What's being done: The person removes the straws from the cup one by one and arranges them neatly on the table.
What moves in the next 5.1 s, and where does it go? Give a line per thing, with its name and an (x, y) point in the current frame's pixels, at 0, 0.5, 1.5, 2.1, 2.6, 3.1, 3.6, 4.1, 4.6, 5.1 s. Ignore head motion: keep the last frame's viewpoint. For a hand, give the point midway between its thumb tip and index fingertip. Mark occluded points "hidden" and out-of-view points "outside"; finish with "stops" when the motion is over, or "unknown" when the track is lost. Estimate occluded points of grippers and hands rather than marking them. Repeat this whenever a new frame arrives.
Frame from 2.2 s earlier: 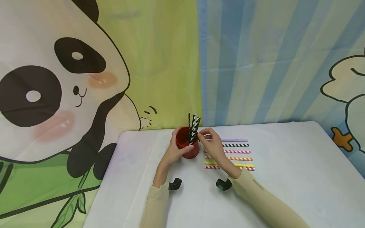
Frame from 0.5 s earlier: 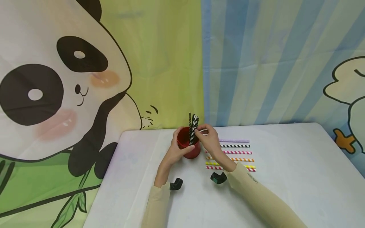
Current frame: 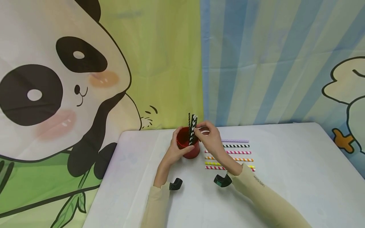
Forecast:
black straw with fine white pattern: (194, 130) (195, 129) (205, 125) (214, 128) (226, 134) (231, 140) (247, 142) (260, 142) (272, 143) (275, 143)
right hand: (194, 129) (194, 128) (206, 122) (211, 128) (219, 135) (225, 142) (240, 143) (251, 143) (262, 143) (263, 144)

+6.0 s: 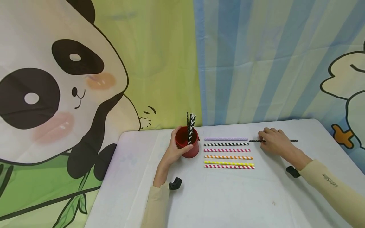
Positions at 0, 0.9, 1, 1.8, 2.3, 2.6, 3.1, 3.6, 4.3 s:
right hand: (262, 142) (250, 138) (248, 138) (225, 134) (210, 132) (204, 130) (195, 128) stops

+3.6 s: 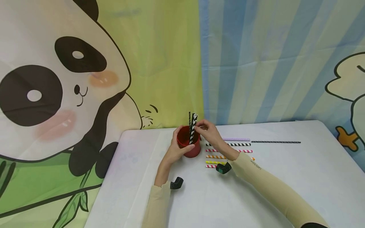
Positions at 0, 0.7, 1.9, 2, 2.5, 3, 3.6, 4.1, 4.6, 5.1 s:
black straw with white spots: (194, 129) (194, 129) (198, 123) (199, 123) (205, 119) (216, 118) (232, 129) (248, 138) (264, 144) (274, 146)
right hand: (194, 127) (195, 126) (200, 118) (200, 117) (207, 114) (218, 114) (231, 131) (243, 140) (254, 146) (263, 148)

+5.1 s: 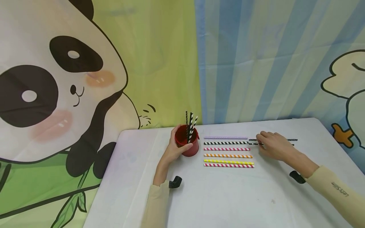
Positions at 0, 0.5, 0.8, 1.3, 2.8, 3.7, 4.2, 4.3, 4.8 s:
right hand: (260, 145) (262, 145) (262, 146) (262, 145) (243, 143) (220, 139) (208, 137) (206, 137) (197, 129)

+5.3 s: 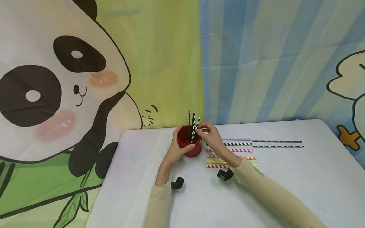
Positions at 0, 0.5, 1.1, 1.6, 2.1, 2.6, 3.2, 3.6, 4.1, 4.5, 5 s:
white straw with black stripes: (195, 130) (195, 131) (195, 130) (195, 128) (198, 126) (205, 123) (219, 123) (220, 129) (227, 139) (236, 143) (254, 146)
right hand: (196, 129) (195, 130) (195, 127) (196, 125) (199, 122) (208, 119) (221, 118) (220, 126) (223, 138) (230, 143) (245, 148)

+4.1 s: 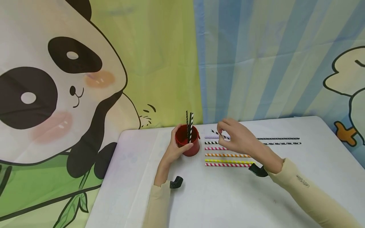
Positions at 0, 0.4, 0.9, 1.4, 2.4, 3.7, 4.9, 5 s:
white straw with black stripes: (225, 137) (234, 141) (252, 144) (269, 146) (279, 150) stops
right hand: (221, 136) (228, 141) (243, 146) (259, 147) (266, 150) (263, 150) (243, 145) (241, 145)

